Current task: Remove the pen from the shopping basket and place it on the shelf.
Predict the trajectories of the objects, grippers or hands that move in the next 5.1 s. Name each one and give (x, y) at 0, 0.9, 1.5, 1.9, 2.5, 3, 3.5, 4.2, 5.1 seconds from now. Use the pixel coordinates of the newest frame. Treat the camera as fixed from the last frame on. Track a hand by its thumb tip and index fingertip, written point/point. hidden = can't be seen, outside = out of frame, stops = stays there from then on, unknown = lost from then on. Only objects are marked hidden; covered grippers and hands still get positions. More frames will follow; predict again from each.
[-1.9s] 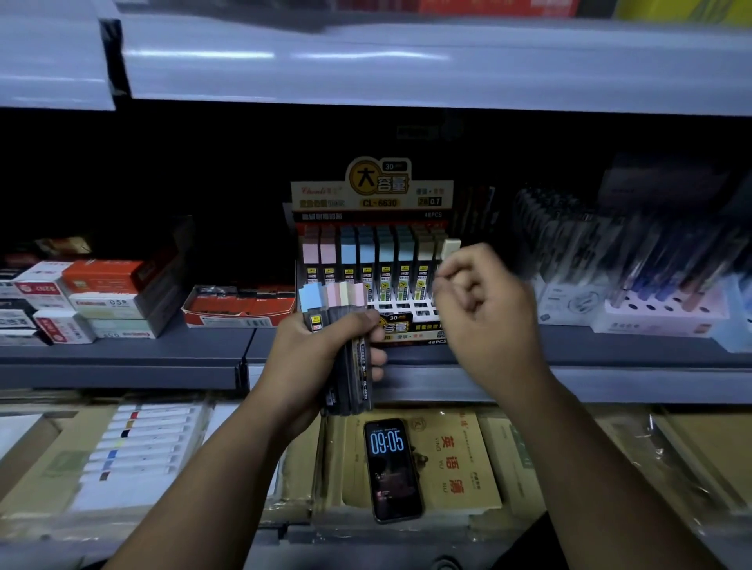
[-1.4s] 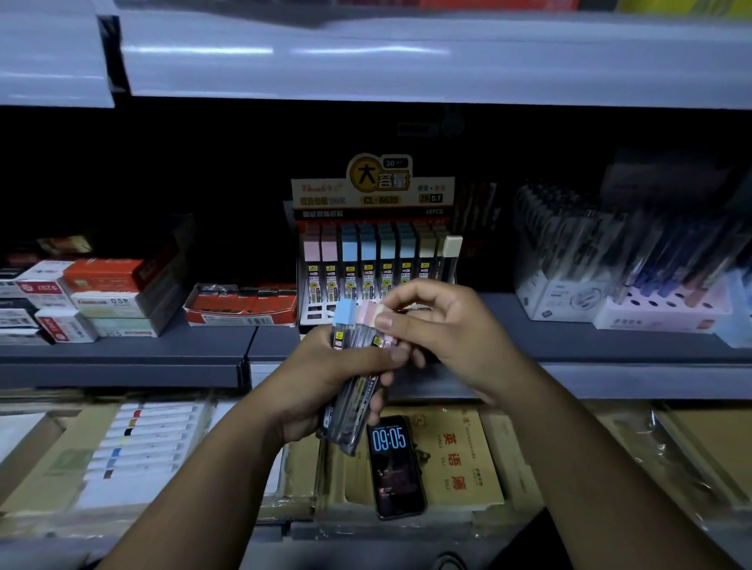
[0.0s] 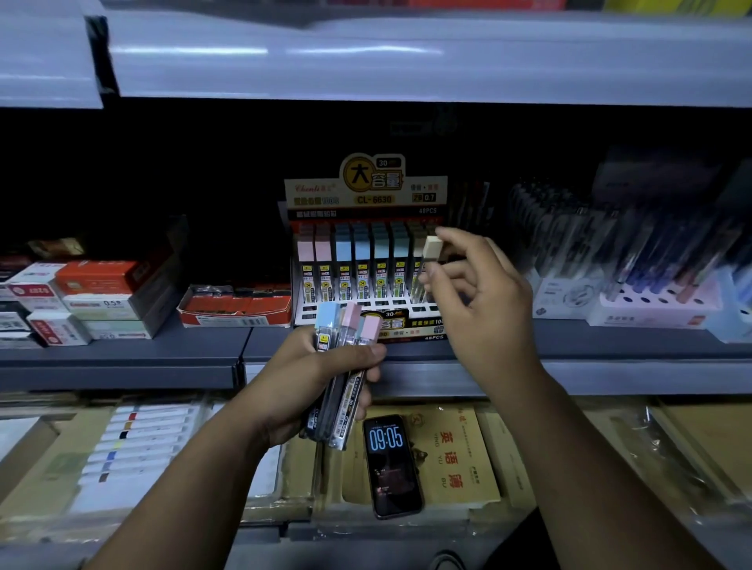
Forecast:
bunch of pencil lead cases: (341, 370) (332, 364) (267, 360) (251, 362) (248, 362) (245, 362) (237, 381) (229, 377) (254, 375)
pink-capped lead case: (355, 378) (371, 338) (344, 268) (327, 276) (321, 278) (322, 273) stops
pink-capped lead case: (336, 364) (337, 360) (277, 357) (263, 358) (260, 358) (257, 359) (267, 349) (319, 264) (300, 276)
left hand: (382, 353)/(374, 363) (374, 342)/(377, 352) (300, 325)/(314, 337) (284, 326)/(297, 337) (282, 326)/(295, 338) (281, 326)/(293, 336) (308, 355)/(272, 382) (285, 342)/(258, 357) (306, 337)/(283, 364)
right hand: (440, 262)/(440, 228) (384, 290)/(381, 298) (378, 246)/(368, 245) (351, 249)/(336, 245) (329, 276)/(328, 242) (313, 277)/(305, 254) (281, 301)/(277, 296) (339, 244)/(329, 234) (290, 292)/(285, 289)

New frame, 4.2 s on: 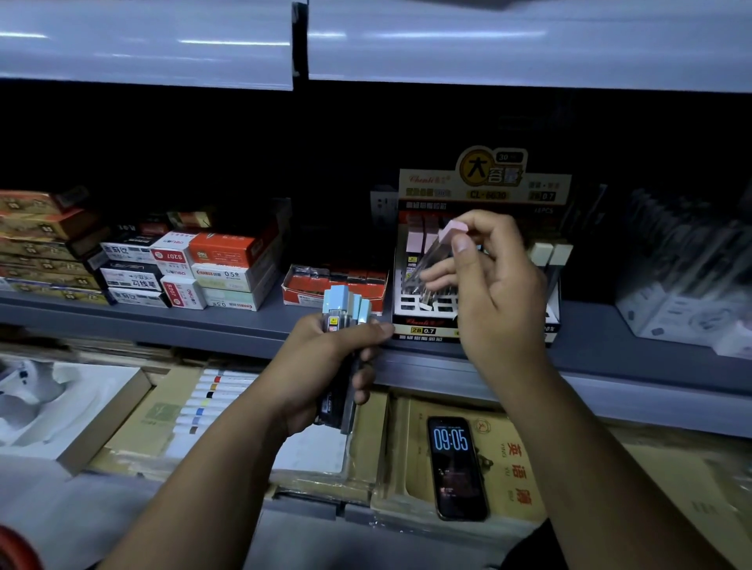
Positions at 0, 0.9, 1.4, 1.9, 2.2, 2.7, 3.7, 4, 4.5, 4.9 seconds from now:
bunch of pencil lead cases: (342, 356) (365, 358) (428, 365) (434, 358) (427, 360) (419, 359) (415, 363) (420, 368) (449, 364) (456, 362)
pink-capped lead case: (434, 256) (411, 265) stops
blue-capped lead case: hidden hidden (445, 336) (475, 313) (486, 294) (518, 261) (501, 261) stops
cream-capped lead case: hidden hidden hidden (468, 335) (457, 338) (447, 336) (445, 333) (476, 306) (633, 266) (624, 280)
left hand: (395, 330)/(370, 341) (417, 327)/(393, 351) (487, 352)/(470, 366) (494, 357)/(479, 357) (489, 361)/(458, 364) (475, 343)/(439, 370) (472, 347)/(447, 368) (480, 359)/(459, 369) (503, 332)/(470, 365) (505, 327)/(484, 364)
right hand: (465, 238)/(452, 227) (406, 280)/(401, 278) (440, 296)/(452, 300) (497, 261)/(493, 273) (529, 242)/(520, 254) (551, 234)/(542, 232) (447, 287)/(447, 288) (470, 269)/(468, 275) (655, 243)/(643, 244) (601, 257)/(587, 257)

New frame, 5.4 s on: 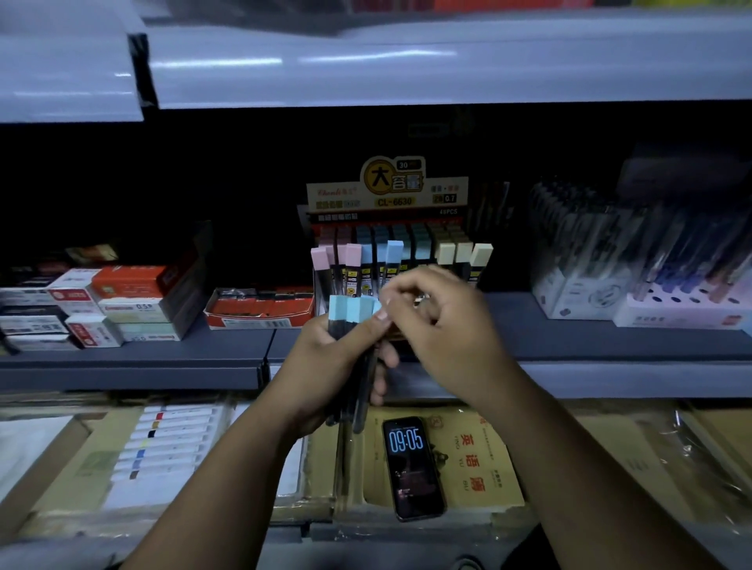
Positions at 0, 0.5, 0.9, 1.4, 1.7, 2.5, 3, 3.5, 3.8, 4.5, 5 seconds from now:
bunch of pencil lead cases: (351, 361) (317, 359) (323, 352) (339, 356) (342, 355) (338, 357) (344, 359) (340, 351) (335, 356) (350, 337) (353, 334)
teal-capped lead case: (368, 362) (367, 311) (442, 257) (425, 272) (418, 269) (418, 269) hidden hidden hidden hidden hidden
teal-capped lead case: hidden hidden hidden hidden (345, 330) (430, 264) (415, 264) (408, 263) stops
teal-capped lead case: hidden hidden hidden hidden hidden hidden hidden (344, 341) (358, 326) (452, 267) (431, 280)
left hand: (389, 313)/(391, 355) (353, 295)/(352, 362) (365, 301)/(341, 330) (363, 303)/(389, 303) (363, 297)/(388, 324) (348, 296)/(383, 324) (356, 303)/(391, 324) (345, 300)/(378, 319) (358, 297)/(365, 339) (354, 302)/(379, 319) (355, 313)/(368, 330)
right hand: (387, 292)/(384, 304) (395, 271)/(395, 271) (480, 231)/(473, 228) (449, 250)/(435, 240) (431, 255)/(426, 247) (474, 238)/(472, 227) (447, 244)/(435, 232) (432, 259)/(424, 235) (370, 288)/(378, 277) (472, 240)/(460, 234) (432, 262)/(427, 244)

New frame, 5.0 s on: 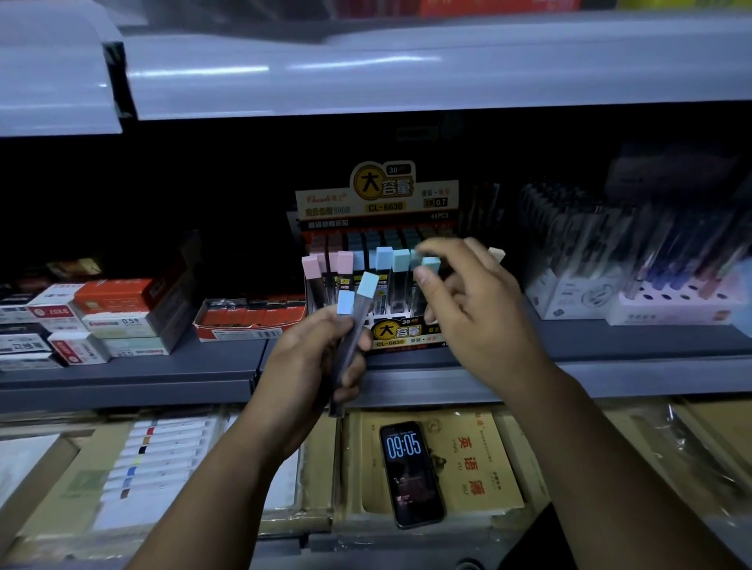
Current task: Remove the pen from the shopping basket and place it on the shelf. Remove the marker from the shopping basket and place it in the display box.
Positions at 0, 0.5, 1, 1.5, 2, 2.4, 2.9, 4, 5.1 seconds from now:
teal-capped lead case: (354, 331) (366, 327) (410, 277) (407, 283) (400, 290) (399, 291) hidden hidden hidden
blue-capped lead case: (341, 350) (343, 346) (325, 352) (325, 349) (328, 340) (354, 327) (371, 275) (348, 290) hidden
left hand: (348, 321)/(362, 339) (363, 320)/(379, 316) (324, 325)/(357, 327) (326, 323)/(345, 317) (330, 317)/(348, 310) (353, 324)/(356, 299) (324, 332)/(325, 322) (311, 344)/(305, 328) unknown
right hand: (424, 267)/(419, 249) (385, 293)/(389, 279) (437, 253)/(426, 239) (430, 261)/(411, 247) (417, 274)/(397, 252) (384, 282)/(384, 256) (399, 255)/(391, 242) (347, 296)/(344, 250) unknown

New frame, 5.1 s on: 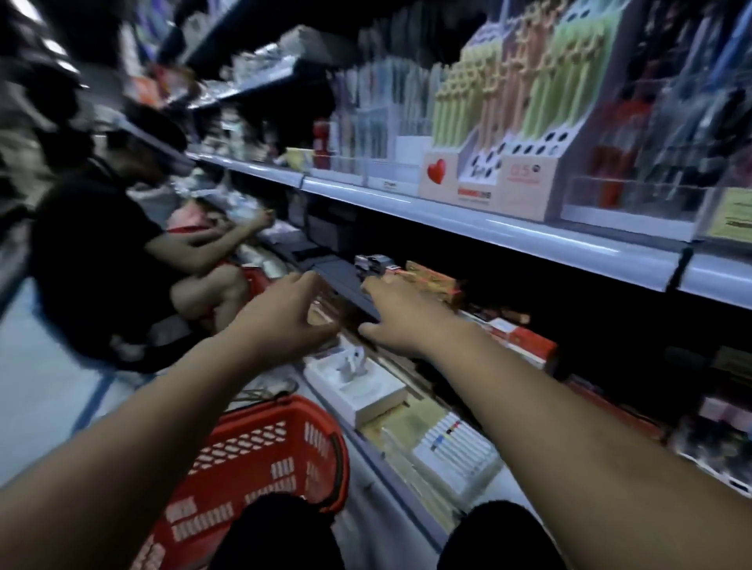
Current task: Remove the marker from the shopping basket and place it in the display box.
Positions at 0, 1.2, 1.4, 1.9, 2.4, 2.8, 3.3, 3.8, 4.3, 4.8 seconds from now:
bunch of white markers: hidden (252, 546) (252, 546) (252, 546) (252, 546) (258, 542) (241, 541) (239, 544) (221, 507) (214, 413)
left hand: (340, 326)/(325, 294) (161, 423)/(145, 394) (176, 444)/(162, 425) (216, 526)/(210, 516) (245, 568)/(231, 565) (265, 561)/(238, 561) (248, 553)/(251, 559) (242, 563)/(248, 562) (235, 526)/(233, 521) (232, 421)/(227, 418)
right hand: (358, 324)/(365, 289) (163, 424)/(167, 387) (184, 448)/(187, 417) (260, 519)/(264, 503) (288, 535)/(310, 510) (282, 543)/(294, 526) (233, 543)/outside (240, 549)/outside (233, 508)/(230, 526) (242, 423)/(225, 438)

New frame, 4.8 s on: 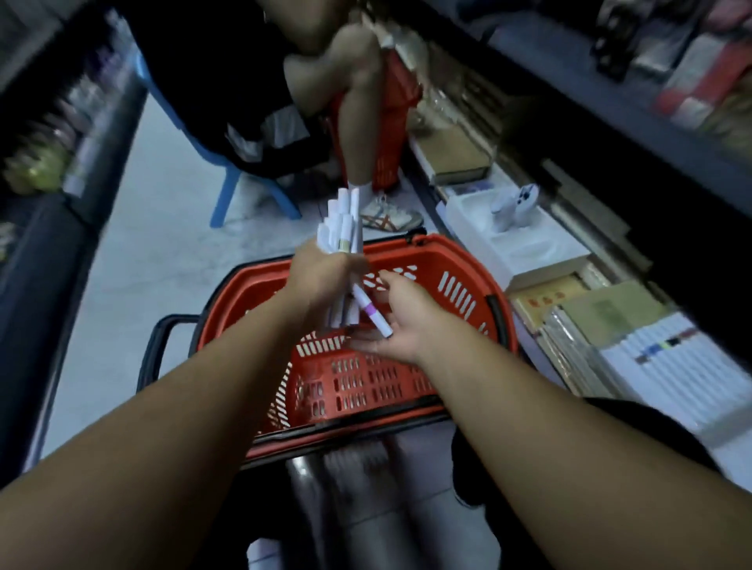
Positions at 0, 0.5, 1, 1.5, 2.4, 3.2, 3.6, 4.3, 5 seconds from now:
bunch of white markers: (343, 259) (612, 108) hidden (549, 84) (718, 388) (634, 367) (623, 372) (635, 357) (632, 357)
white marker with orange band: hidden hidden hidden hidden (716, 388) (688, 401) (684, 419) (676, 415) (688, 420)
left hand: (363, 269)/(357, 263) (659, 135)/(550, 107) unknown
right hand: (375, 272)/(352, 288) (542, 199)/(507, 203) (717, 153)/(605, 97) (565, 114)/(462, 132) (697, 407)/(701, 403) (725, 424)/(708, 413) (739, 461)/(717, 436) (726, 467)/(709, 439) (643, 443)/(656, 413)

